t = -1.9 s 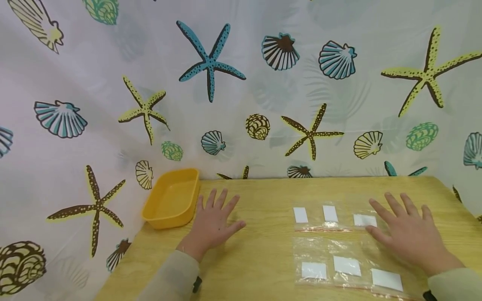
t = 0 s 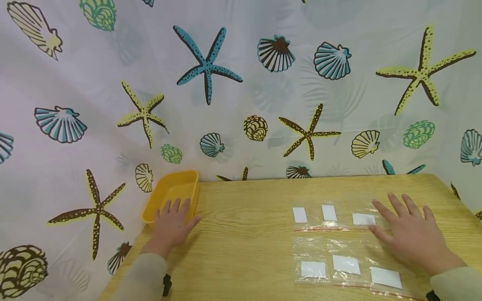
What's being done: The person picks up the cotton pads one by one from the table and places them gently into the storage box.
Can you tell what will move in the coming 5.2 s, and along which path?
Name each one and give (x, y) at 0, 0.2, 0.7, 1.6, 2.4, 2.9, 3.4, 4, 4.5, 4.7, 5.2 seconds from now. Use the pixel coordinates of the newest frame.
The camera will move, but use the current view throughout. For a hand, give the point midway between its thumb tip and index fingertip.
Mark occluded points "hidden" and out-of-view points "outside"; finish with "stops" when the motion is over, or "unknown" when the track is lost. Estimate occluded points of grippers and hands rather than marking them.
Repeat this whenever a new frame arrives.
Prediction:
yellow plastic storage box: (172, 196) (172, 196) (172, 198) (179, 203) (200, 206) (216, 209) (242, 213) (258, 222) (264, 228) stops
left hand: (188, 202) (183, 204) (177, 214) (187, 214) (207, 225) (222, 229) (245, 238) (263, 249) (270, 255) (270, 255) (256, 222)

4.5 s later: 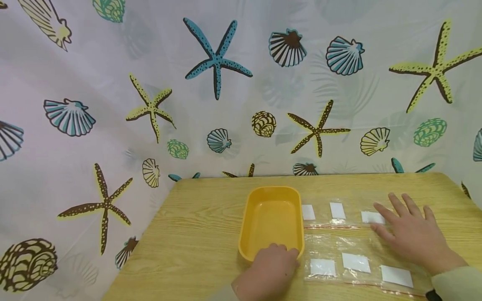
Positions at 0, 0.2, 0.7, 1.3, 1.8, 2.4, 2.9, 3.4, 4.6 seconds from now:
left hand: (278, 252) (279, 252) (265, 219) (234, 203) (235, 208) stops

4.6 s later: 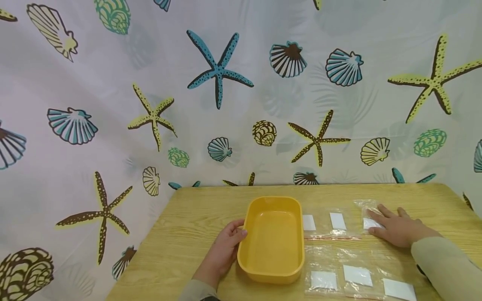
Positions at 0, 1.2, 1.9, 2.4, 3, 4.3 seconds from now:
cotton pad in small clear bag: (371, 222) (378, 225) (342, 205) (330, 215) (290, 221) (275, 254)
right hand: (342, 211) (353, 211) (319, 201) (310, 206) (272, 208) (287, 211)

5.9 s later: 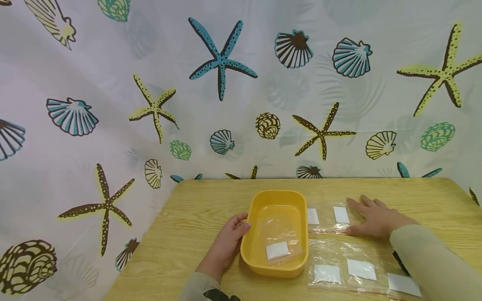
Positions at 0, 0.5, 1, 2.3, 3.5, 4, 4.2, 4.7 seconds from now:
cotton pad in small clear bag: (341, 215) (341, 215) (344, 212) (337, 197) hidden (286, 210) (282, 232) (282, 232)
right hand: (323, 208) (324, 210) (323, 207) (318, 197) unknown

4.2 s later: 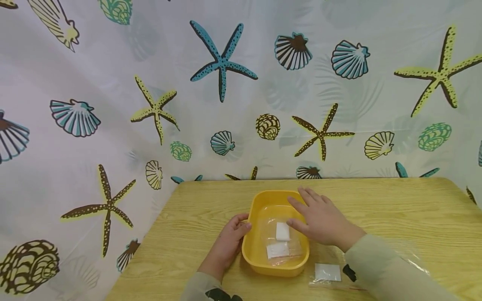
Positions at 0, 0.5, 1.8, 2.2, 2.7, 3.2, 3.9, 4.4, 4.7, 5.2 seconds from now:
cotton pad in small clear bag: (313, 217) (313, 217) (313, 217) (313, 217) (313, 214) (314, 215) (320, 214) (320, 209) (322, 203) (315, 196)

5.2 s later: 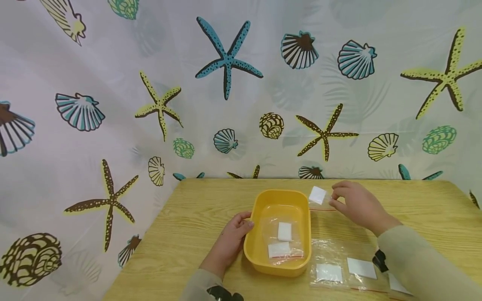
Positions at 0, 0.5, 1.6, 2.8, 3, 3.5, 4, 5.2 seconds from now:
cotton pad in small clear bag: (318, 196) (301, 200) (278, 224) stops
cotton pad in larger clear bag: (329, 271) (329, 271) (329, 271) (329, 271) (329, 271) (329, 271) (328, 270) (327, 259)
right hand: (309, 199) (296, 203) (286, 208) (302, 230) (304, 242) (302, 256) (303, 258) (306, 247)

